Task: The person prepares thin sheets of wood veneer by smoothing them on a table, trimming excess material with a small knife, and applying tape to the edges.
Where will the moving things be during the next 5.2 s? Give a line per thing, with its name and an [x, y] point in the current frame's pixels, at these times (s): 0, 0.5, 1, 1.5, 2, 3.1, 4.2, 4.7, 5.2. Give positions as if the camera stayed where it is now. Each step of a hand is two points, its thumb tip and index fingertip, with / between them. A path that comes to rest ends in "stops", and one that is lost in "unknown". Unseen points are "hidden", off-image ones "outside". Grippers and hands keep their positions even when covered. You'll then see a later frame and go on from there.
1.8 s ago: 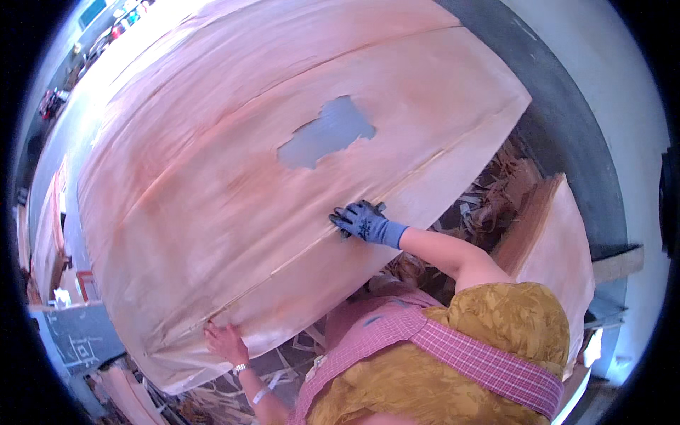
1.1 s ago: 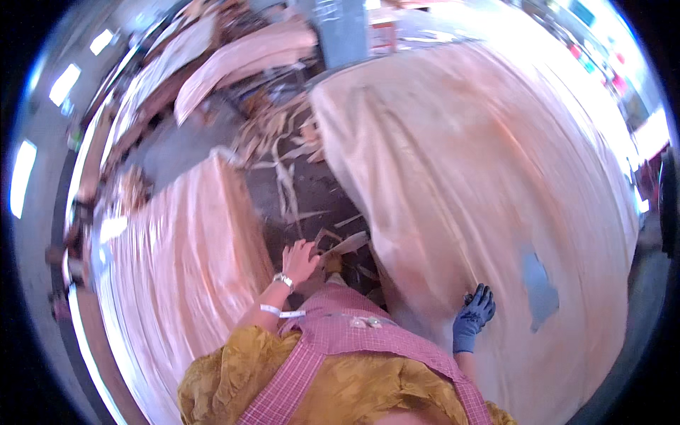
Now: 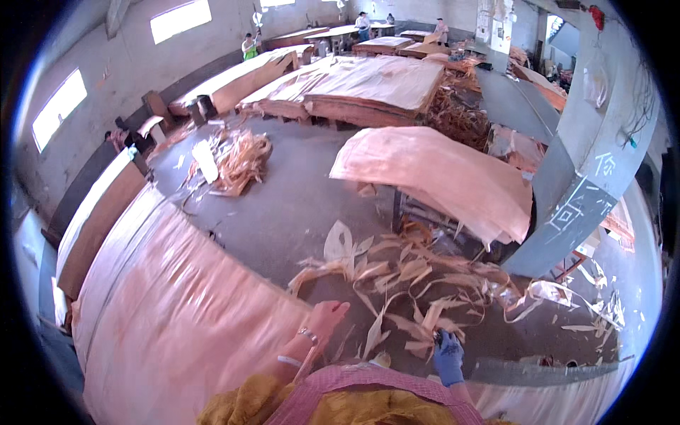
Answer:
small knife: [438, 337] [451, 242] [454, 203] [461, 181] [458, 194] [468, 180] [462, 167] [433, 173] [429, 168]
narrow veneer sheet: [436, 170] [436, 170] [436, 170] [436, 170] [438, 182] [433, 171] [414, 155] [395, 181] [350, 225]
left hand: [347, 306]/[342, 311] [364, 234]/[361, 234] [389, 182]/[387, 183] [393, 174]/[392, 175] [385, 169]/[383, 170] [413, 179]/[416, 185] [367, 137]/[370, 140] [350, 173]/[352, 174] [299, 212]/[291, 219]
right hand: [439, 340]/[442, 332] [451, 246]/[451, 238] [461, 206]/[460, 206] [461, 182]/[462, 183] [453, 196]/[460, 187] [467, 180]/[470, 182] [458, 168]/[459, 164] [432, 172]/[430, 164] [426, 169]/[428, 169]

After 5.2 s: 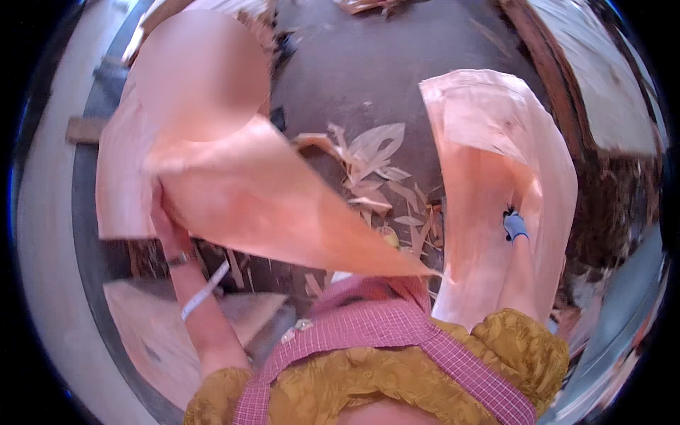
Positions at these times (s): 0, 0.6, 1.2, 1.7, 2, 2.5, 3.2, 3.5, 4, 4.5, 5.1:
small knife: [508, 214] [301, 155] [201, 254] [161, 276] [140, 294] [142, 335] [148, 337] [149, 339] [149, 344] [176, 362] [165, 342]
narrow veneer sheet: [260, 197] [220, 223] [206, 317] [208, 338] [207, 331] [198, 334] [211, 343] [211, 341] [218, 342] stops
left hand: [154, 185]/[165, 172] [121, 284]/[122, 273] [172, 398]/[170, 397] [197, 405]/[198, 404] [213, 383]/[215, 383] [201, 366]/[204, 364] [197, 360]/[197, 359] [192, 359]/[195, 358] [178, 360]/[183, 369] [178, 361]/[181, 369] [171, 359]/[175, 364]
right hand: [503, 210]/[508, 210] [304, 170]/[295, 147] [206, 264]/[209, 255] [162, 278]/[161, 274] [141, 295]/[140, 293] [141, 333]/[141, 333] [147, 336]/[149, 342] [148, 337]/[150, 343] [147, 342]/[149, 345] [173, 358]/[174, 359] [160, 338]/[162, 340]

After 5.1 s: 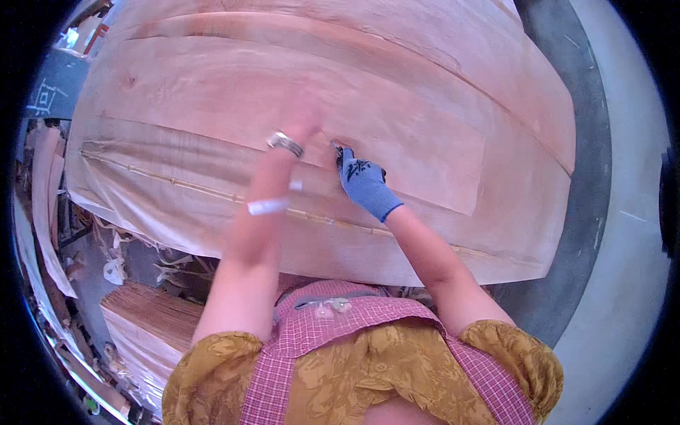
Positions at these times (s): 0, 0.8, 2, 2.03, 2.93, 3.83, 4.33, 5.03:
small knife: [339, 151] [452, 204] [317, 82] [326, 83] [461, 149] [456, 219] [439, 175] [444, 177]
narrow veneer sheet: [292, 117] [292, 117] [292, 117] [292, 117] [292, 117] [292, 117] [282, 109] [192, 105]
left hand: [312, 103]/[314, 83] [338, 146]/[321, 107] [319, 109]/[306, 64] [317, 109]/[309, 64] [447, 174]/[459, 142] [456, 201]/[470, 165] [420, 100]/[425, 90] [233, 211]/[225, 210]
right hand: [347, 168]/[353, 158] [460, 208]/[459, 204] [328, 91]/[330, 87] [338, 90]/[340, 87] [465, 166]/[465, 159] [459, 234]/[461, 229] [443, 182]/[446, 179] [444, 183]/[448, 176]

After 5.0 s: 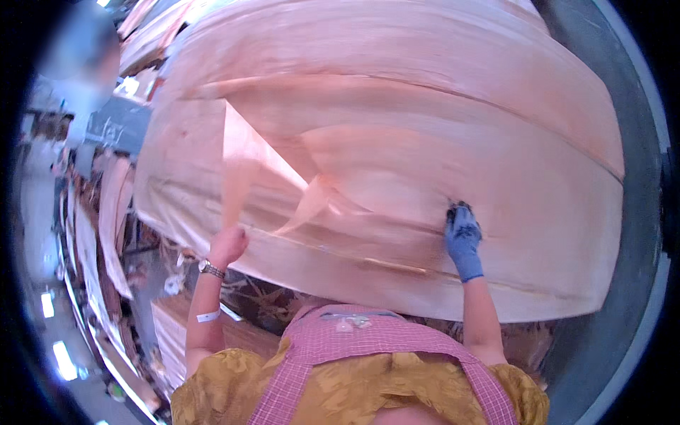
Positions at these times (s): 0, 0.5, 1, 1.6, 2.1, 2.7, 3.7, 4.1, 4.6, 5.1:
small knife: [453, 207] [458, 208] [469, 168] [430, 234] [513, 268] [501, 261] [435, 139] [429, 123] [321, 128] [392, 164]
narrow veneer sheet: [244, 154] [243, 135] [226, 130] [245, 138] stops
white tape strip: hidden hidden hidden [410, 279] [483, 266] [484, 244] [416, 135] [414, 136] [393, 154] [371, 173]
left hand: [251, 236]/[246, 235] [257, 177]/[263, 165] [309, 83]/[322, 78] [426, 80]/[434, 87] [452, 223]/[463, 209] [469, 260]/[487, 240] [411, 155]/[417, 136] [401, 153]/[405, 139] [313, 157]/[306, 138] [317, 158]/[316, 141]
right hand: [451, 214]/[458, 206] [457, 214]/[466, 206] [462, 179]/[463, 172] [404, 252]/[399, 242] [496, 276]/[489, 276] [488, 261]/[484, 262] [424, 142]/[422, 149] [418, 134]/[421, 137] [320, 140]/[334, 131] [373, 173]/[375, 177]

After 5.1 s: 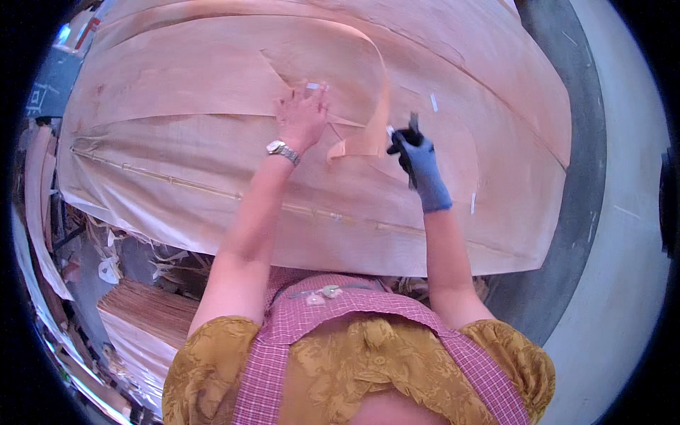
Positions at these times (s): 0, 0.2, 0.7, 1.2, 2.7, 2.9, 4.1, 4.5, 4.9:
small knife: [413, 127] [410, 164] [424, 186] [272, 283] [99, 158] [82, 174] [67, 177] [62, 182] [61, 193]
large veneer sheet with a hole: [335, 175] [335, 175] [335, 175] [335, 175] [335, 175] [98, 94] [80, 153] [88, 208] [80, 239]
narrow veneer sheet: [207, 80] [207, 80] [207, 80] [192, 89] hidden [66, 61] hidden hidden hidden
white tape strip: [390, 133] [390, 171] [398, 179] [398, 179] hidden hidden hidden hidden hidden
left hand: [324, 106]/[325, 84] [373, 174]/[389, 155] [346, 173]/[361, 140] [193, 98]/[195, 69] unknown
right hand: [391, 133]/[389, 137] [395, 167]/[396, 168] [400, 182]/[413, 184] [260, 276]/[269, 276] [98, 148]/[104, 158] [82, 165]/[87, 169] [66, 175]/[71, 178] [61, 176]/[67, 188] [59, 181]/[66, 195]

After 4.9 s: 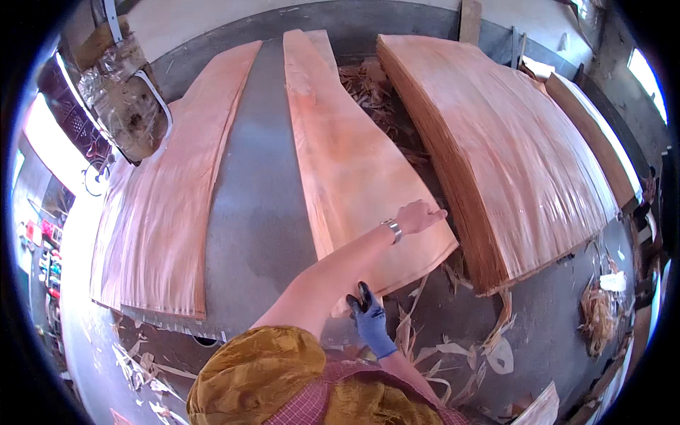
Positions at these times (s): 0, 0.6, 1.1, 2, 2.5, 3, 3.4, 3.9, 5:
small knife: [363, 296] [542, 255] [597, 210] [608, 184] [597, 184] [594, 202] [596, 208] [598, 206] [587, 216]
large veneer sheet with a hole: [356, 175] [463, 172] [522, 158] [564, 141] [552, 142] [546, 152] [542, 153] [543, 156] [537, 193]
left hand: [438, 216]/[423, 218] [391, 236]/[387, 242] [419, 262]/[423, 259] [504, 221]/[502, 216] [504, 229]/[498, 225] [504, 241]/[501, 238] [504, 251]/[501, 249] [509, 243]/[502, 243] [499, 261]/[497, 266]
right hand: [349, 301]/[361, 285] [538, 248]/[537, 262] [595, 204]/[598, 218] [607, 183]/[606, 187] [597, 186]/[596, 190] [592, 202]/[592, 205] [594, 206]/[592, 204] [596, 204]/[595, 203] [585, 215]/[585, 211]

